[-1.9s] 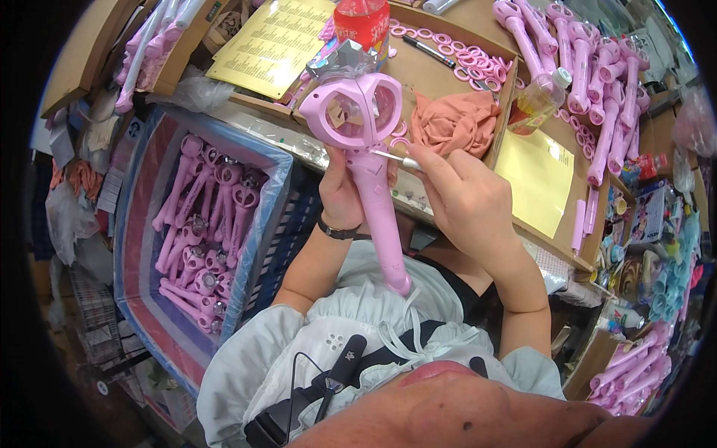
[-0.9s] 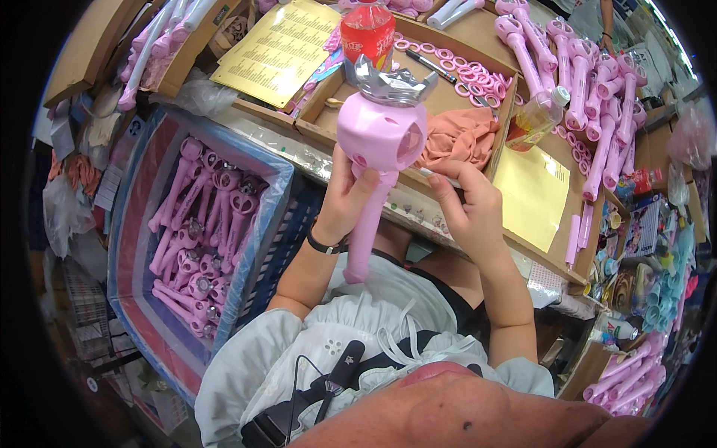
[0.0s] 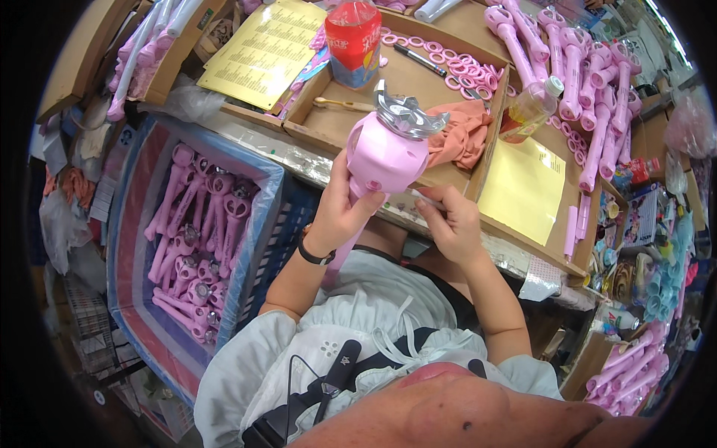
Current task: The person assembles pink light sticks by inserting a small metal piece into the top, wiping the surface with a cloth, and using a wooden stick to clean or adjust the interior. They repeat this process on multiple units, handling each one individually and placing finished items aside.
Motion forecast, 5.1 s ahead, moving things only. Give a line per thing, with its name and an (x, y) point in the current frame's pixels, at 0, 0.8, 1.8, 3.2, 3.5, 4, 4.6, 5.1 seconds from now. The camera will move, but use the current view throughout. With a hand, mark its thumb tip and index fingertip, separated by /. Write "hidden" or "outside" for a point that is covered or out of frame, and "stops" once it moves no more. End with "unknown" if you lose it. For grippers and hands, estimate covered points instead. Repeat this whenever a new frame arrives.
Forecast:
pink light stick with silver crown: (375, 181) (388, 193) (371, 193) (377, 194) (384, 198) (402, 215) (365, 179) (399, 165)
small metal tool with white handle: (420, 196) (426, 207) (412, 201) (405, 208) (409, 214) (416, 224) (424, 237) (436, 240)
left hand: (383, 193)/(361, 144) (389, 213)/(367, 158) (358, 168)/(377, 162) (383, 201)/(365, 159) (386, 215)/(364, 163) (392, 238)/(385, 180) (327, 165)/(379, 141) (410, 176)/(413, 158)
right hand: (418, 207)/(424, 196) (419, 206)/(417, 209) (416, 208)/(421, 202) (413, 215)/(417, 208) (415, 210)/(406, 222) (409, 247)/(406, 264) (400, 248)/(416, 246) (390, 256)/(420, 246)

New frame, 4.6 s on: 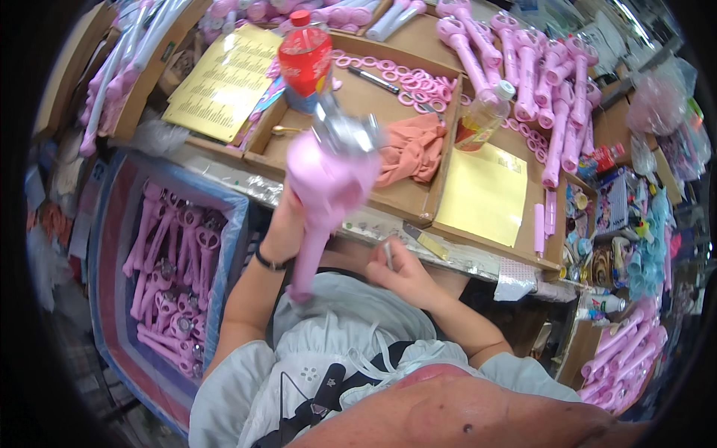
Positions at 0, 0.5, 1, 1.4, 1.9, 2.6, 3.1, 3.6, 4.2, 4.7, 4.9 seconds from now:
pink light stick with silver crown: (323, 204) (358, 186) (348, 197) (358, 197) (357, 192) (351, 195) (337, 194) (340, 186) (365, 187) (351, 196) (350, 197)
small metal tool with white handle: (388, 253) (402, 255) (397, 270) (399, 269) (398, 267) (397, 268) (398, 268) (399, 258) (405, 243) (399, 251) (397, 249)
left hand: (284, 193)/(334, 165) (367, 196)/(370, 178) (295, 167)/(348, 155) (370, 214)/(367, 179) (363, 198)/(361, 170) (324, 179)/(348, 155) (277, 179)/(322, 145) (311, 160)/(278, 130) (293, 161)/(281, 131) (320, 160)/(295, 128) (321, 161)/(297, 130)
right hand: (365, 267)/(382, 263) (359, 275)/(388, 262) (358, 293)/(383, 275) (360, 287)/(386, 271) (360, 287)/(385, 272) (360, 290)/(386, 273) (363, 282)/(390, 268) (365, 283)/(391, 266) (395, 284)/(383, 264) (372, 286)/(389, 260) (371, 288)/(387, 262)

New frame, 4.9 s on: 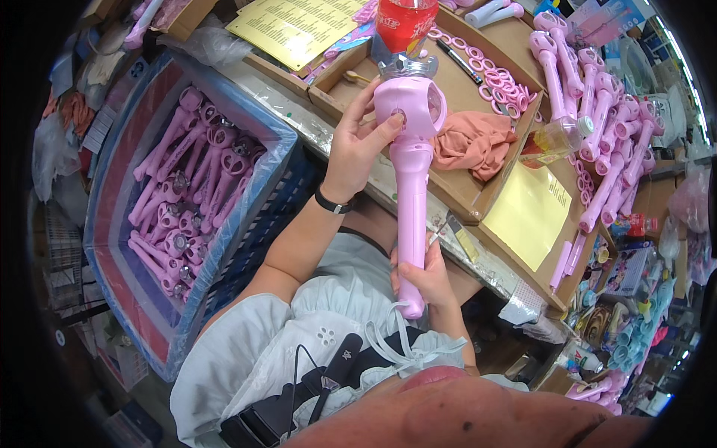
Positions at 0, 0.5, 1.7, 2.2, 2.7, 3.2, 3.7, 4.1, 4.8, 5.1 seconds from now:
small metal tool with white handle: (435, 236) (425, 242) (449, 167) (444, 178) (455, 188) (454, 190) (450, 192) (452, 196) stops
left hand: (398, 122)/(378, 81) (368, 110)/(399, 100) (380, 129)/(426, 125) (394, 142)/(415, 118) (398, 152)/(412, 114) (400, 156)/(414, 116) (403, 166)/(408, 111) (412, 167)/(415, 116) (414, 173)/(413, 115) (415, 176)/(413, 117)
right hand: (396, 267)/(419, 246) (384, 263)/(410, 249) (454, 176)/(461, 166) (452, 185)/(456, 174) (448, 190)/(456, 180) (449, 191)/(455, 183) (448, 196)/(452, 190) (449, 197)/(456, 193) (450, 195)/(448, 191) (450, 195)/(448, 192)

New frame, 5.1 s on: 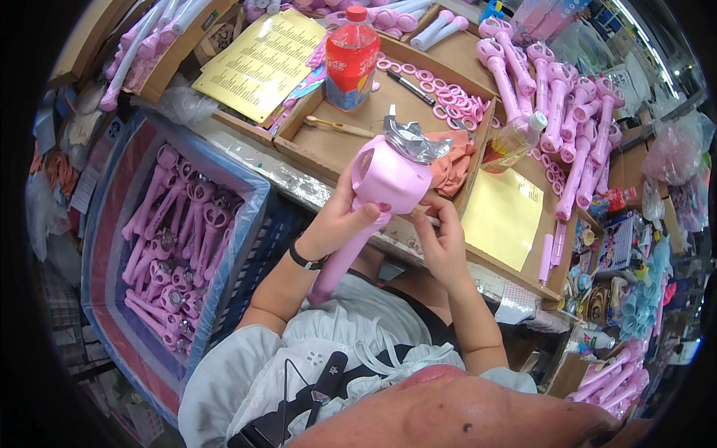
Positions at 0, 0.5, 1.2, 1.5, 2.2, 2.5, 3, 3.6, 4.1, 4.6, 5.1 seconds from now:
pink light stick with silver crown: (375, 211) (373, 210) (374, 209) (375, 208) (376, 209) (375, 211) (374, 212) (375, 232) (387, 234) (351, 171) (375, 180)
small metal tool with white handle: (423, 217) (417, 214) (416, 214) (418, 216) (422, 222) (412, 219) hidden hidden hidden (407, 249) (407, 266)
left hand: (377, 206)/(370, 151) (374, 208)/(369, 153) (377, 202)/(367, 154) (370, 198)/(365, 151) (372, 203)/(368, 157) (373, 206)/(362, 156) (410, 227)/(365, 158) (413, 252)/(403, 184) (410, 267)/(397, 186) (300, 161)/(332, 128) (389, 209)/(389, 178)
right hand: (417, 216)/(415, 214) (419, 214)/(418, 208) (416, 221)/(415, 213) (417, 221)/(419, 215) (418, 224)/(421, 215) (414, 225)/(419, 217) (399, 242)/(404, 235) (399, 259)/(392, 270) (404, 268)/(418, 288) (360, 268)/(393, 253) (365, 269)/(396, 263)

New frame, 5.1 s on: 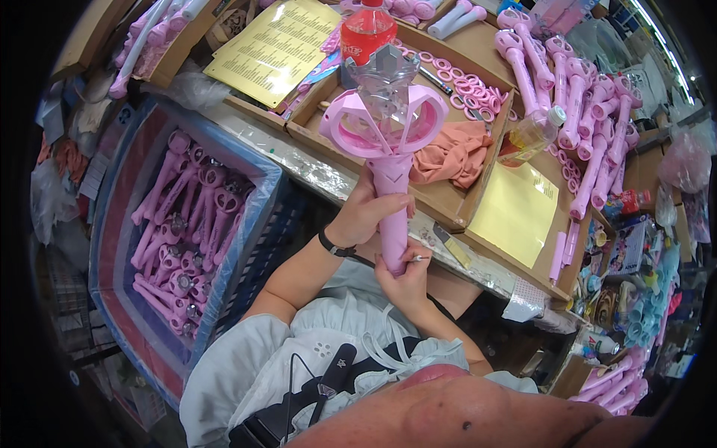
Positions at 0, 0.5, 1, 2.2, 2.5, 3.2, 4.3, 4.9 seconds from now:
pink light stick with silver crown: (390, 168) (383, 171) (378, 174) (394, 184) (387, 182) (380, 189) (387, 195) (385, 195)
small metal tool with white handle: (419, 258) (437, 214) (410, 177) (417, 195) (419, 199) (415, 198) (418, 217) (414, 212)
left hand: (403, 199)/(404, 166) (344, 151)/(406, 168) (348, 142)/(390, 150) (393, 206)/(385, 163) (394, 195)/(387, 164) (390, 191)/(383, 172) (397, 212)/(387, 181) (395, 210)/(384, 179)
right hand: (375, 258)/(407, 253) (434, 224)/(431, 218) (418, 196)/(430, 187) (431, 204)/(418, 227) (424, 213)/(429, 196) (419, 207)/(421, 197) (422, 211)/(412, 222) (416, 218)/(416, 215)

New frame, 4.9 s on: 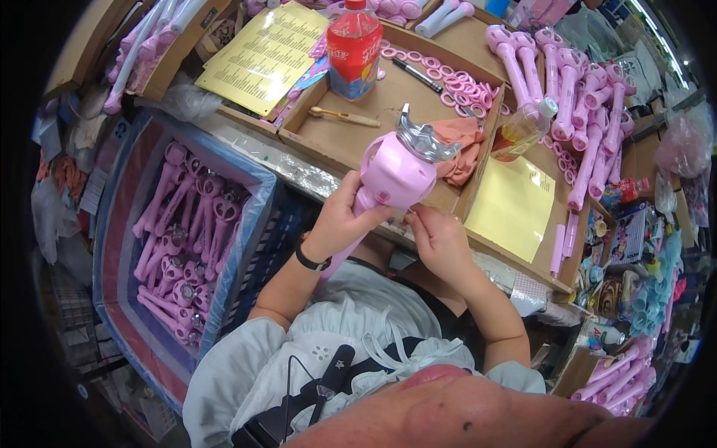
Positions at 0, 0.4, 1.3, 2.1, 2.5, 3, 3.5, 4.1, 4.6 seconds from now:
pink light stick with silver crown: (379, 197) (361, 152) (380, 170) (382, 175) (374, 170) (314, 196) (295, 208) (317, 204) (329, 184)
small metal tool with white handle: (410, 212) (404, 243) (411, 257) (415, 256) (410, 266) (480, 207) (478, 219) stops
left hand: (389, 211)/(377, 181) (323, 131)/(371, 126) (382, 180)/(391, 154) (370, 149)/(331, 110) (327, 153)/(308, 114) (248, 173)/(309, 148) (220, 195)/(277, 150) (233, 208)/(255, 157) (256, 189)/(278, 157)
right hand: (410, 218)/(410, 215) (376, 247)/(395, 222) (376, 264)/(401, 248) (389, 270)/(416, 245) (382, 278)/(404, 250) (490, 206)/(497, 211) (523, 176)/(533, 163) (530, 170)/(531, 163) (545, 169)/(546, 167)

